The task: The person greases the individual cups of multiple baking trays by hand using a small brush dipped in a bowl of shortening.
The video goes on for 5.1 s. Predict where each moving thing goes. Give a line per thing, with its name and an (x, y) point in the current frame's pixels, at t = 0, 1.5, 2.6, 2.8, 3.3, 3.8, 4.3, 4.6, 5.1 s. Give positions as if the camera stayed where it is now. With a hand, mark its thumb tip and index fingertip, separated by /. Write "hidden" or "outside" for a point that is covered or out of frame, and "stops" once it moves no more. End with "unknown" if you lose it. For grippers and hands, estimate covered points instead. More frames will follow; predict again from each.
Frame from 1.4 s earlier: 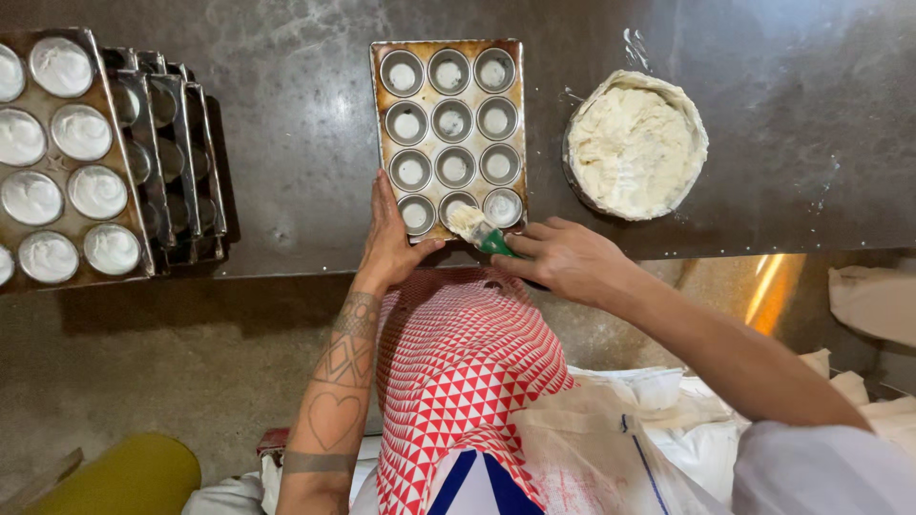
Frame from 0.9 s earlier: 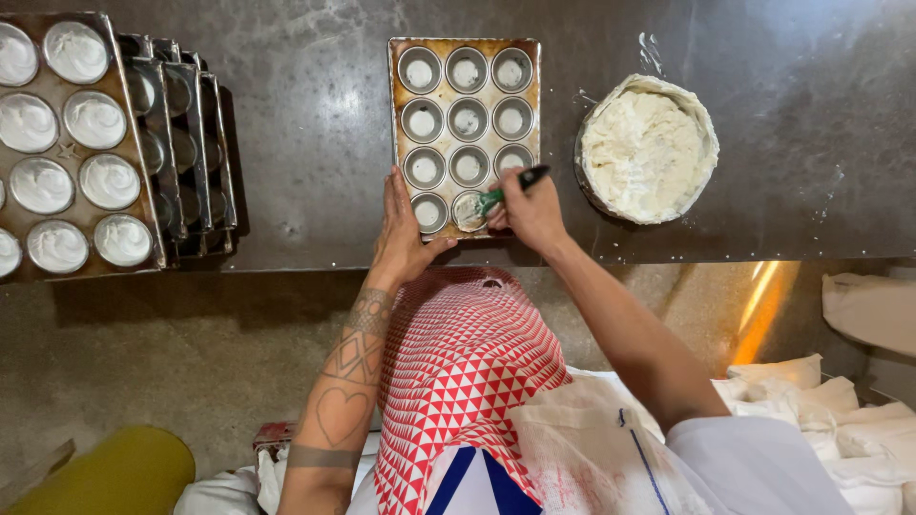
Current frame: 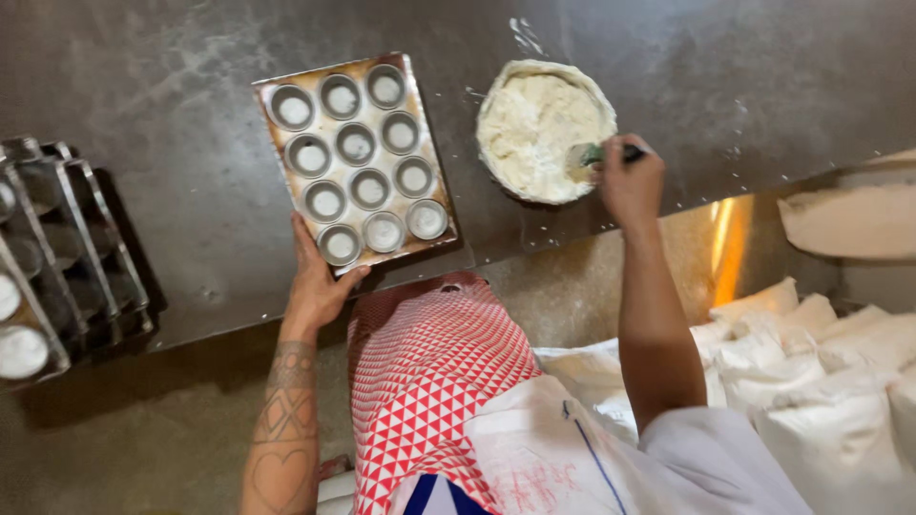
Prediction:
green-handled pastry brush: (601, 153) (502, 193) (413, 192) (408, 158) (496, 175) (591, 166) (527, 182) (381, 215) (380, 173)
right hand: (612, 137)/(602, 150) (519, 182)/(506, 183) (429, 222)/(419, 207) (391, 147)/(412, 168) (543, 182)/(507, 170) (596, 149)/(590, 165) (540, 179)/(533, 174) (426, 235)/(388, 228) (373, 150)/(373, 174)

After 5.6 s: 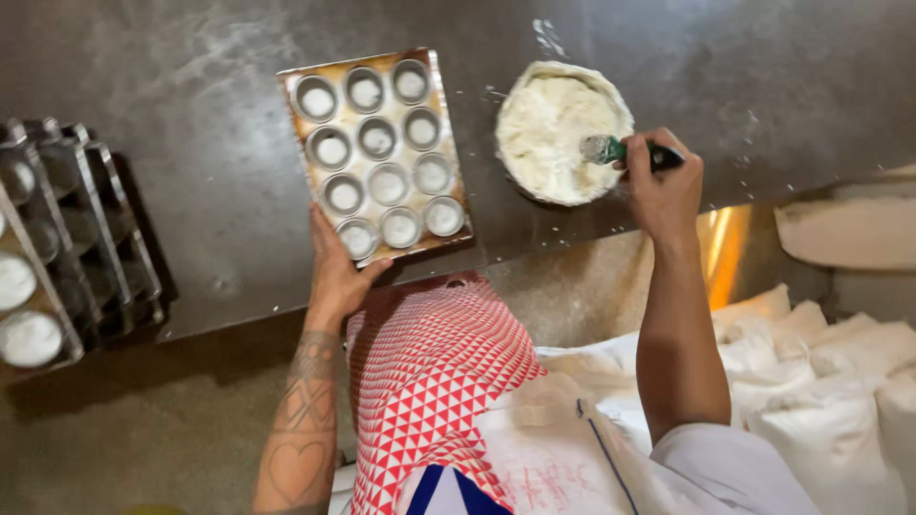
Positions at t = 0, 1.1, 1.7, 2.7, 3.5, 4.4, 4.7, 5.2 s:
green-handled pastry brush: (618, 150) (386, 218) (365, 170) (619, 150) (445, 149) (498, 145) (443, 142) (462, 114)
right hand: (635, 139)/(623, 146) (431, 242)/(394, 229) (357, 149)/(361, 170) (631, 143)/(620, 149) (485, 174)/(447, 165) (518, 159)/(513, 136) (477, 161)/(445, 156) (494, 92)/(472, 101)

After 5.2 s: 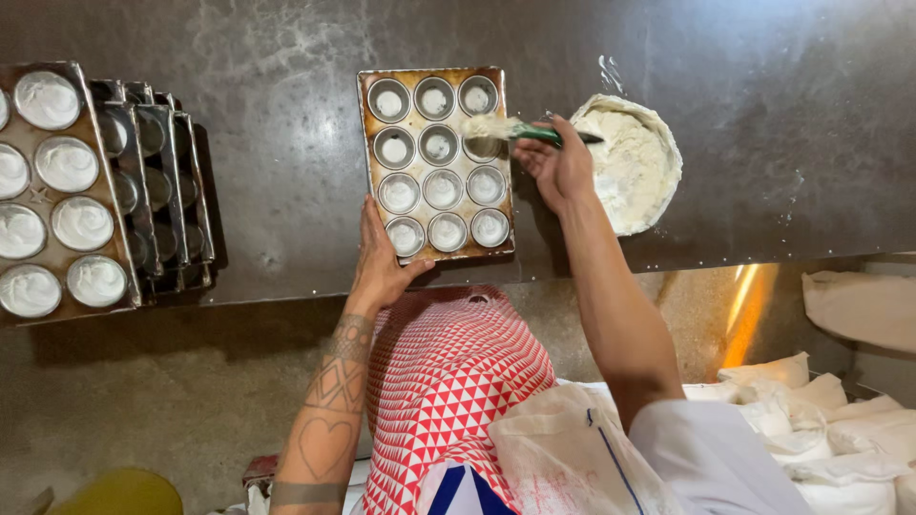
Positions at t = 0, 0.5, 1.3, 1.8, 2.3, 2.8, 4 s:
green-handled pastry brush: (524, 132) (473, 164) (499, 150) (444, 170) (460, 178) (434, 195) (467, 143)
right hand: (559, 115)/(535, 121) (513, 194)/(472, 181) (538, 149)/(503, 145) (467, 167)/(450, 164) (478, 168)/(465, 167) (445, 219)/(433, 191) (490, 133)/(474, 136)

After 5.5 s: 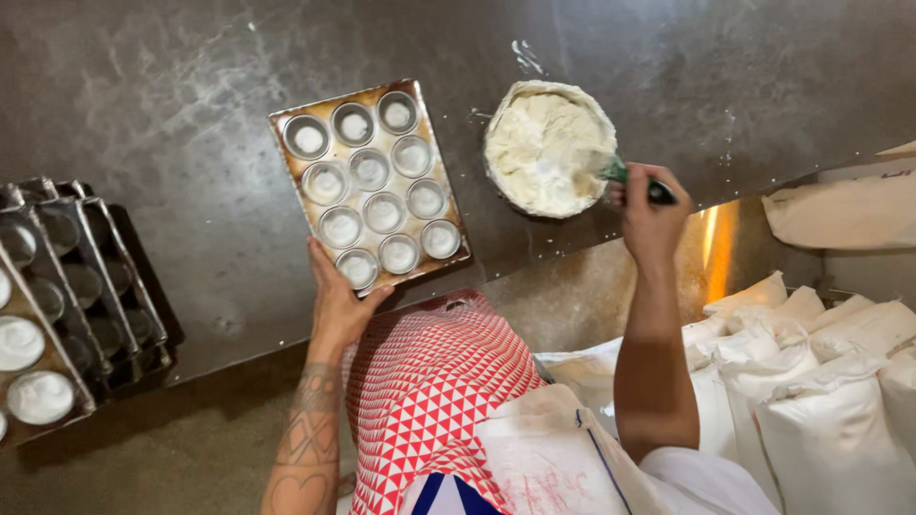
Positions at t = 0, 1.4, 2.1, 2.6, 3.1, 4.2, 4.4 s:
green-handled pastry brush: (617, 172) (391, 99) (625, 117) (515, 148) (364, 142) (597, 113) (583, 127)
right hand: (637, 167)/(625, 172) (379, 71)/(402, 88) (645, 103)/(634, 114) (543, 146)/(537, 137) (397, 158)/(371, 157) (607, 95)/(602, 108) (590, 108)/(586, 116)

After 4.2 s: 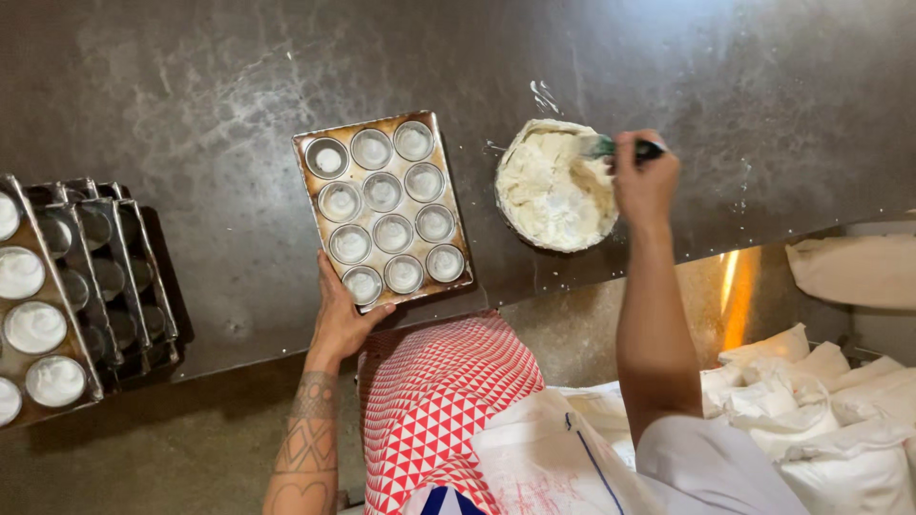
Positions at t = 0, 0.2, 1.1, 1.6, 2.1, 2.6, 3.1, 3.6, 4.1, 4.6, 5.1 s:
green-handled pastry brush: (608, 147) (594, 160) (330, 136) (458, 240) (439, 277) (459, 253) (583, 206) (522, 229) (511, 237) (540, 242) (610, 180)
twelve-cup metal muffin tray: (386, 212) (386, 212) (386, 212) (386, 212) (386, 212) (400, 224) (312, 216) (32, 315) (24, 282) stops
left hand: (393, 308)/(317, 251) (394, 308)/(316, 251) (397, 312)/(319, 255) (397, 326)/(320, 267) (364, 317)/(344, 303) (353, 291)/(347, 292) (274, 353)/(275, 331) (91, 389)/(74, 385) (64, 445)/outside (161, 369)/(93, 397) (410, 316)/(330, 262)
right hand: (619, 131)/(613, 142) (602, 142)/(598, 149) (310, 121)/(337, 131) (498, 230)/(468, 228) (481, 265)/(455, 266) (499, 244)/(471, 244) (644, 225)/(596, 205) (582, 232)/(542, 225) (576, 237)/(533, 225) (561, 244)/(546, 236) (610, 172)/(609, 177)

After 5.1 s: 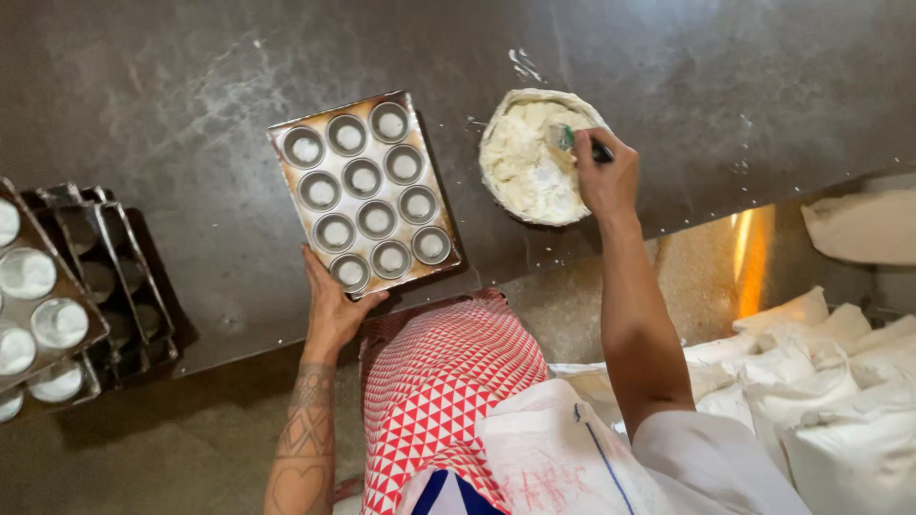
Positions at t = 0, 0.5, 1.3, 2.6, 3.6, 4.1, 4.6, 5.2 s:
green-handled pastry brush: (575, 140) (459, 256) (461, 235) (378, 243) (564, 141) (353, 280) (352, 240) (595, 137)
right hand: (574, 132)/(575, 137) (497, 286)/(467, 269) (503, 229)/(475, 229) (369, 252)/(375, 253) (577, 127)/(569, 138) (400, 295)/(366, 293) (344, 212)/(348, 230) (617, 121)/(608, 133)

